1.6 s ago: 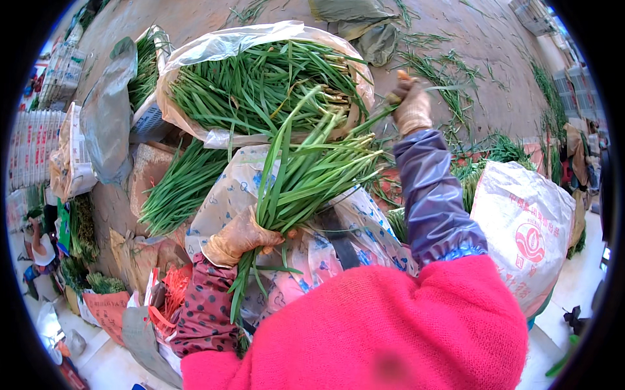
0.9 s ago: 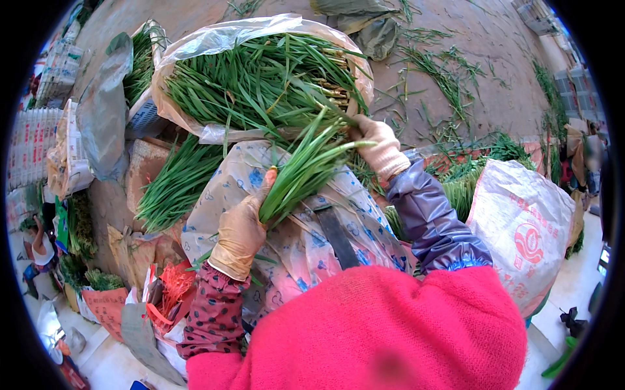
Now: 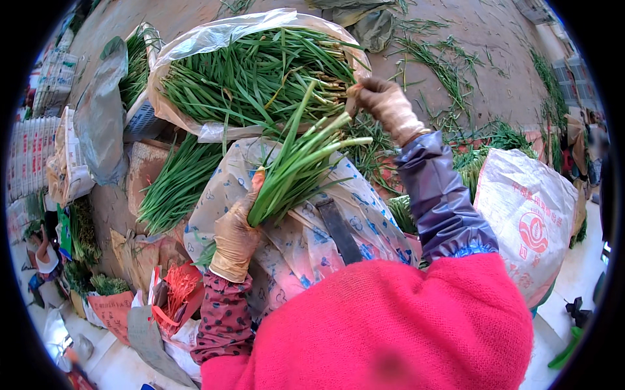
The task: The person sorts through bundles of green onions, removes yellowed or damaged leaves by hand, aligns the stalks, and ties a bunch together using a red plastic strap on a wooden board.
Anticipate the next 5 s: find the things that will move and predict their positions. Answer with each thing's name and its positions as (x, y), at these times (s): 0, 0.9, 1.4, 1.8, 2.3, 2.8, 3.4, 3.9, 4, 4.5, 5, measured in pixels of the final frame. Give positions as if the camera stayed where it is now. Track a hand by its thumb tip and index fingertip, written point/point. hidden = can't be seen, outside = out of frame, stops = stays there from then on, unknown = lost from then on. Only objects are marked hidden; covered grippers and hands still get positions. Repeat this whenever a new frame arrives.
handful of green onions: (290, 175) (288, 171) (268, 179) (250, 179) (246, 181) (248, 187) (242, 187) (231, 195) (230, 189) (248, 200) (282, 214)
left hand: (257, 217)/(261, 179) (262, 219)/(264, 202) (270, 227)/(266, 213) (262, 225)/(261, 208) (259, 228)/(261, 204) (250, 240)/(261, 222) (243, 244)/(261, 230) (232, 254)/(254, 245) (232, 252)/(253, 241) (240, 257)/(260, 244) (261, 270)/(280, 256)
right hand: (348, 96)/(345, 95) (366, 138)/(346, 120) (310, 135)/(300, 115) (346, 108)/(340, 105) (321, 120)/(315, 122) (303, 128)/(298, 124) (272, 141)/(268, 136) (316, 163)/(300, 131) (285, 199)/(270, 147) (314, 160)/(299, 148) (399, 92)/(388, 81)

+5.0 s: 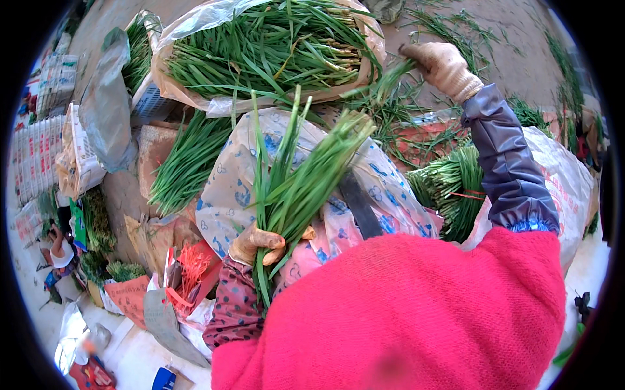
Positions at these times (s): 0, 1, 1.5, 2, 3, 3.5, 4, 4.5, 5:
handful of green onions: (298, 185) (243, 166) (251, 163) (265, 145) (282, 153) (289, 160) outside (200, 160) (197, 180)
left hand: (276, 245)/(296, 229) (249, 240)/(282, 222) (260, 222)/(286, 206) (272, 204)/(290, 189) (307, 223)/(316, 200) (298, 224)/(314, 192) (228, 138)/(179, 94) (205, 146)/(194, 103) (201, 185)/(202, 126)
right hand: (418, 61)/(407, 48) (381, 55)/(383, 45) (294, 170)/(297, 164) (355, 198)/(345, 193) (306, 88)/(252, 68) (303, 70)/(270, 72) unknown

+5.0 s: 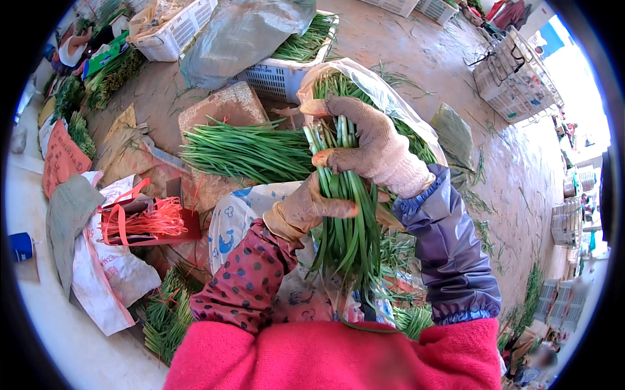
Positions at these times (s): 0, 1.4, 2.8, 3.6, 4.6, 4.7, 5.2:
handful of green onions: (345, 200) (254, 141) (193, 151) (248, 167) (263, 146) (267, 134) (262, 139)
left hand: (348, 207)/(366, 173) (229, 77)/(229, 65) (103, 145)/(99, 127) (227, 137)/(229, 116) (244, 74)/(224, 61) (240, 73)/(228, 65) (214, 92)/(208, 77)
right hand: (323, 159)/(318, 111) (360, 157)/(359, 138) (274, 199)/(272, 177) (342, 172)/(343, 149) (322, 242)/(302, 223) (317, 245)/(292, 227) (350, 220)/(330, 179)

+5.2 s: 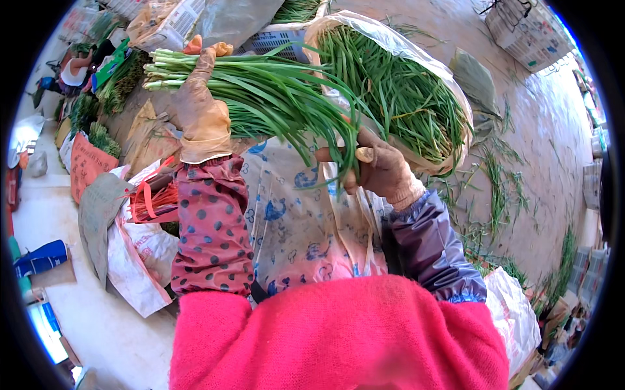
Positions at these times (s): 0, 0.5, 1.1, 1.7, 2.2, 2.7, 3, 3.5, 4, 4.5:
handful of green onions: (264, 88) (266, 101) (278, 100) (295, 123) (304, 140) (315, 142) (323, 140) (318, 122) (406, 132) (447, 163)
left hand: (209, 53)/(204, 44) (222, 60)/(217, 48) (195, 99)/(200, 95) (232, 107)/(223, 102) (254, 113)/(247, 94) (283, 105)/(271, 93) (301, 100)/(292, 91) (313, 94)/(301, 77) (426, 135)/(421, 116) (468, 154)/(485, 141)
right hand: (362, 152)/(339, 116) (334, 149)/(322, 122) (382, 141)/(349, 136) (394, 162)/(376, 164) (406, 192)/(402, 169) (412, 201)/(423, 157) (390, 194)/(379, 171) (374, 174)/(368, 161) (432, 147)/(430, 136) (498, 188)/(514, 176)

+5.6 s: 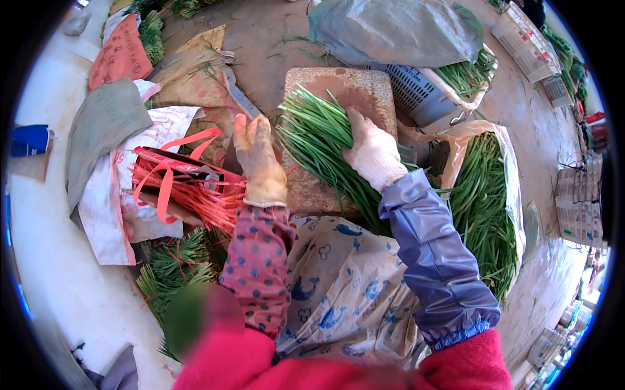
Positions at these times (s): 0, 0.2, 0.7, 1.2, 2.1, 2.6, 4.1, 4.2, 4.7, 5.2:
thick bunch of trimmed green onions: (334, 148) (344, 149) (341, 153) (344, 158) (337, 149) (336, 153) (351, 161) (351, 160) (353, 162) (378, 167)
red plastic strap: hidden (351, 112) (351, 112) (351, 112) (340, 115) (337, 116) (337, 122) (337, 121) (335, 119) (332, 123)
left hand: (263, 121)/(246, 117) (302, 157)/(288, 118) (330, 155)/(340, 125) (336, 158)/(343, 127) (325, 180)/(327, 153) (272, 185)/(281, 180) (335, 131)/(338, 142) (336, 130)/(339, 141) (334, 130)/(337, 121) (307, 133)/(310, 120)
right hand: (348, 149)/(352, 113) (333, 153)/(346, 118) (343, 156)/(348, 128) (346, 112)/(362, 114) (345, 120)/(349, 114) (343, 118)/(347, 112) (342, 127)/(343, 120) (345, 124)/(346, 117) (341, 126)/(340, 122) (332, 113)/(334, 112)

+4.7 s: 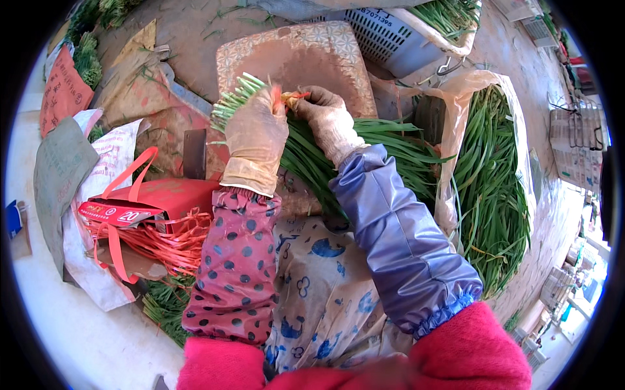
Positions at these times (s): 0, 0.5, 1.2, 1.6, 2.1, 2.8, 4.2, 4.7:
thick bunch of trimmed green onions: (317, 146) (351, 149) (324, 142) (314, 105) (319, 75) (314, 111) (325, 110) (315, 116)
red plastic strap: (279, 97) (277, 103) (274, 111) (209, 141) (224, 123) (290, 131) (282, 125) (285, 116)
left hand: (283, 112)/(285, 98) (250, 124)/(250, 104) (271, 125)/(272, 111) (235, 122)/(241, 109) (260, 118)/(265, 107) (298, 121)/(292, 113) (299, 149)/(269, 101) (289, 145)/(267, 100)
right hand: (292, 103)/(290, 97) (267, 98)/(268, 94) (381, 172)/(373, 112) (442, 62)/outside outside (315, 117)/(318, 113) (273, 96)/(280, 90) (262, 52)/(262, 59)

